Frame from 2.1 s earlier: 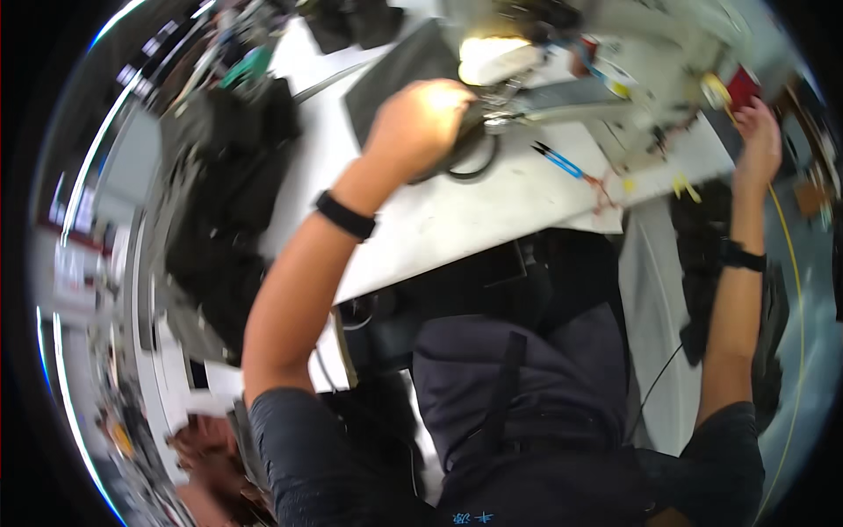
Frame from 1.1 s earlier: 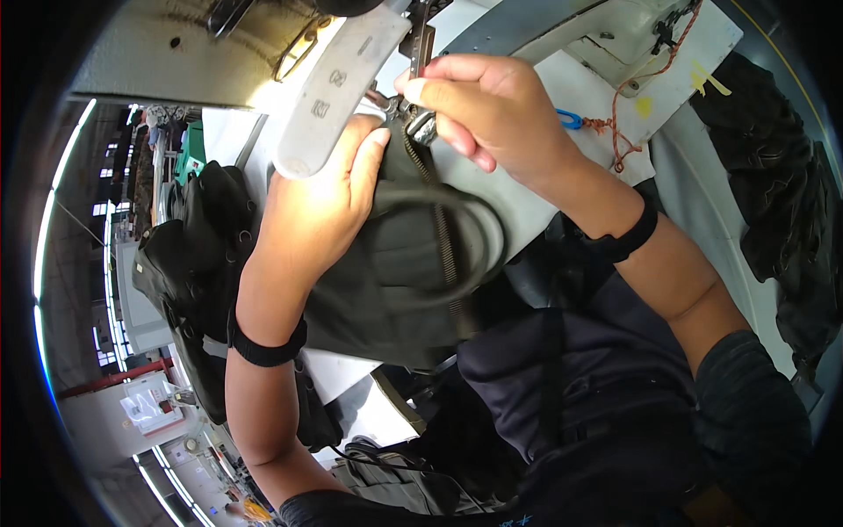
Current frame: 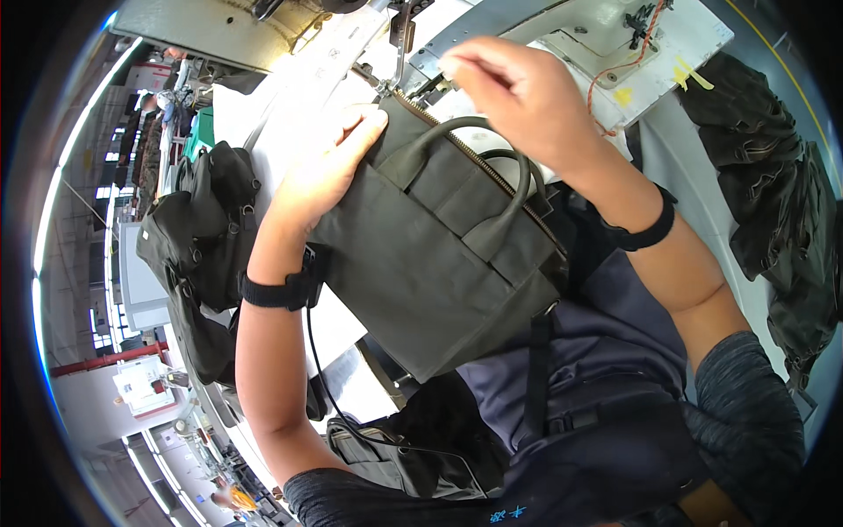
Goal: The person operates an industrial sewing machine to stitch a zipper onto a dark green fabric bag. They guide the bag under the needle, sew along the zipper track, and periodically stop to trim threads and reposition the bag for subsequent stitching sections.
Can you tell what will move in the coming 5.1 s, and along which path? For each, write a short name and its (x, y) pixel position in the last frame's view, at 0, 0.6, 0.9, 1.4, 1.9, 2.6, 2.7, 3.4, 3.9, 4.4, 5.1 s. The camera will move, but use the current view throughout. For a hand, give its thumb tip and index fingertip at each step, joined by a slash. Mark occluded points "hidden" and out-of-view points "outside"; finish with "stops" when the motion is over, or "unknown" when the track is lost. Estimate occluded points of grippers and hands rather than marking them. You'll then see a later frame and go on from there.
dark green fabric bag with zipper: (435, 244) (414, 251) (422, 249) (421, 244) (429, 240) (429, 239) (432, 235) (423, 229) (423, 222) (432, 216) (409, 229)
left hand: (378, 122)/(378, 118) (364, 125)/(369, 123) (367, 118)/(375, 120) (362, 125)/(369, 126) (380, 131)/(374, 126) (384, 123)/(381, 125) (388, 118)/(385, 120) (376, 106)/(383, 87) (385, 86)/(385, 67) (391, 67)/(387, 62) (482, 260)/(487, 247)
right hand: (448, 74)/(460, 81) (416, 124)/(404, 140) (403, 118)/(407, 146) (399, 133)/(393, 139) (424, 136)/(416, 143) (436, 142)/(423, 144) (435, 137)/(428, 142) (445, 151)/(492, 175) (445, 126)/(480, 154) (508, 161)/(507, 176) (496, 205)/(508, 237)

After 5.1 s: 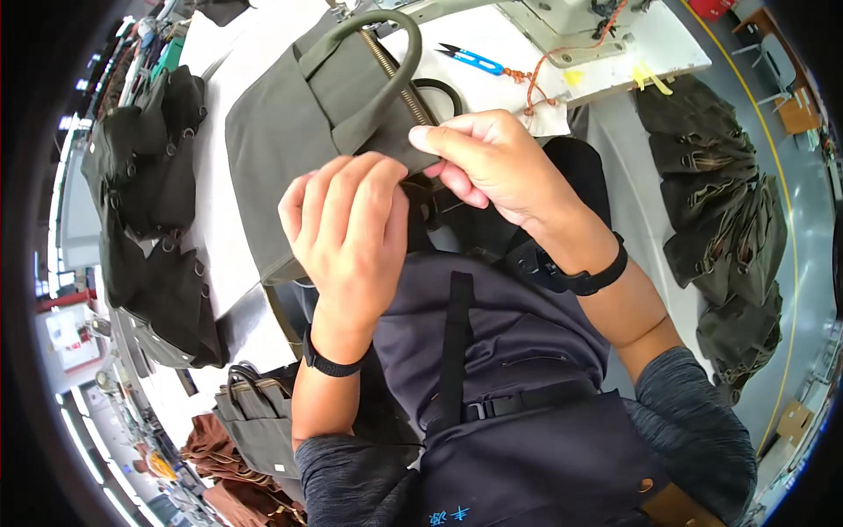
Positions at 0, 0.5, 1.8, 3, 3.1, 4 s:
dark green fabric bag with zipper: (329, 138) (325, 135) (343, 127) (331, 122) (332, 123) (342, 129)
left hand: (396, 185)/(401, 162) (397, 185)/(404, 175) (388, 189)/(402, 180) (387, 188)/(396, 184) (387, 187)/(398, 183) (293, 146)/(282, 65)
right hand: (419, 129)/(427, 168) (409, 151)/(424, 191) (432, 157)/(428, 185) (392, 160)/(417, 188) (390, 158)/(418, 188) (397, 153)/(424, 194)

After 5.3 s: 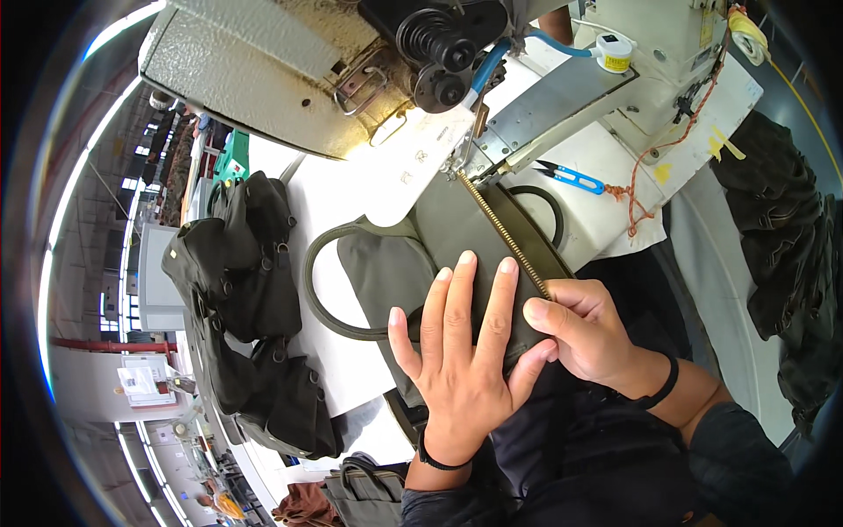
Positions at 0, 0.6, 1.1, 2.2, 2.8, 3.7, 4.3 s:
dark green fabric bag with zipper: (448, 257) (436, 236) (429, 233) (406, 233) (401, 224) (387, 228) (372, 221)
left hand: (550, 333)/(496, 267) (525, 288)/(477, 223) (522, 281)/(470, 215) (498, 246)/(461, 194) (462, 222)/(433, 187) (457, 220)/(450, 196) (448, 210)/(453, 199)
right hand: (530, 301)/(551, 337) (507, 253)/(513, 288) (502, 246)/(511, 283) (476, 207)/(485, 247) (452, 190)/(468, 234) (471, 195)/(474, 217) (469, 186)/(466, 207)

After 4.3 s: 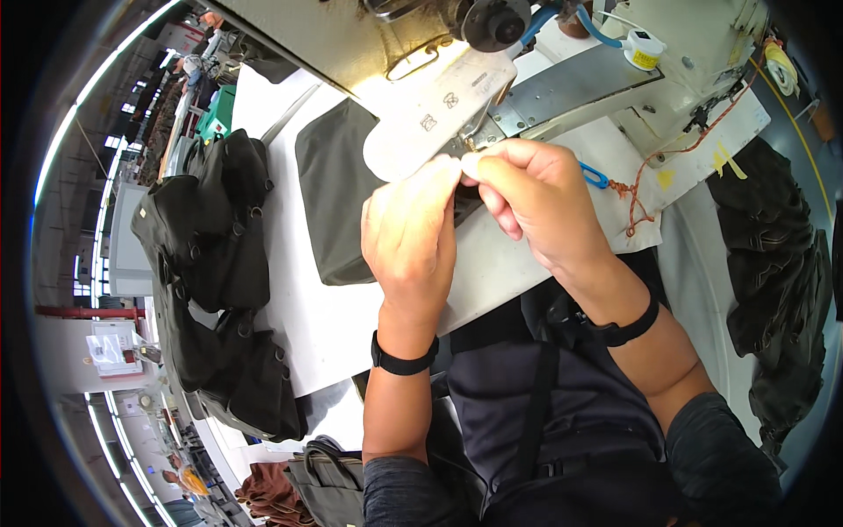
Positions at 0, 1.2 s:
left hand: (443, 184)/(452, 172) (440, 165)/(442, 155)
right hand: (472, 159)/(466, 182) (473, 119)/(470, 142)

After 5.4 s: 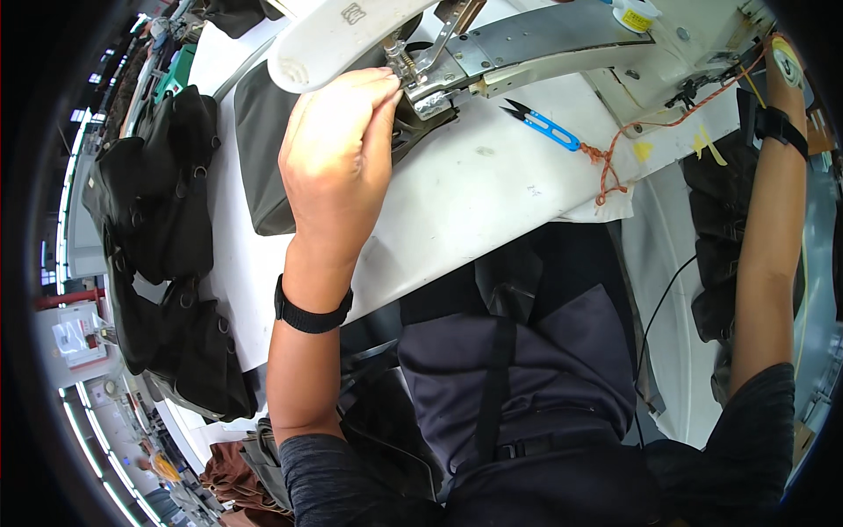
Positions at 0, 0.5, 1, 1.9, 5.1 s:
dark green fabric bag with zipper: (303, 138) (293, 129) (320, 124) (386, 240) (411, 251)
left hand: (387, 97)/(391, 83) (390, 96)/(391, 83) (313, 197)/(288, 153) (374, 84)/(375, 83) (375, 98)/(393, 111)

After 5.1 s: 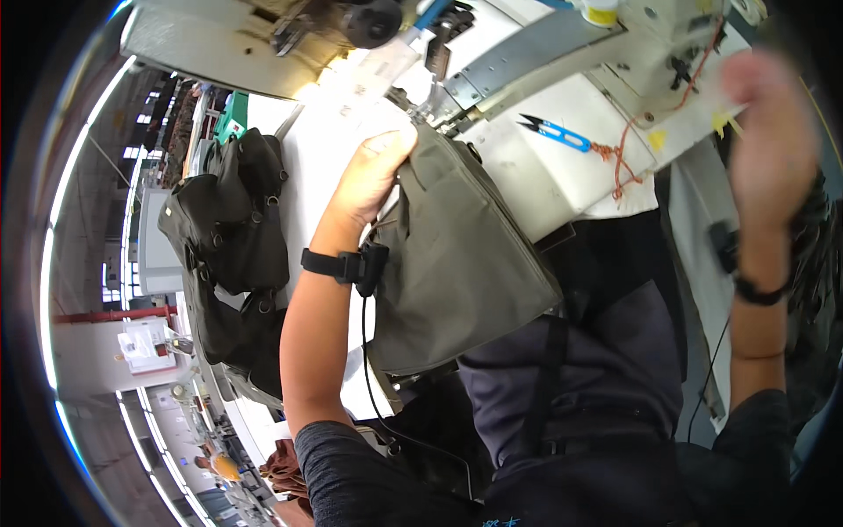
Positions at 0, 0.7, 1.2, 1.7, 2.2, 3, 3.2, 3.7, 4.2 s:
dark green fabric bag with zipper: (454, 257) (457, 262) (453, 261) (455, 252) (471, 234) (468, 230) (464, 230) (466, 228) (416, 229)
left hand: (408, 133)/(427, 141) (422, 158)/(426, 155) (434, 164)/(432, 158) (442, 147)/(438, 156) (427, 149)/(408, 142) (440, 146)/(417, 84) (445, 137)/(400, 121) (424, 144)/(416, 107) (370, 126)/(371, 104)
right hand: (673, 99)/(633, 84) (451, 165)/(432, 164) (460, 152)/(437, 154) (461, 143)/(439, 145) (473, 123)/(486, 111) (458, 105)/(461, 86) (458, 104)/(481, 96) (458, 94)/(478, 94) (462, 151)/(485, 143)

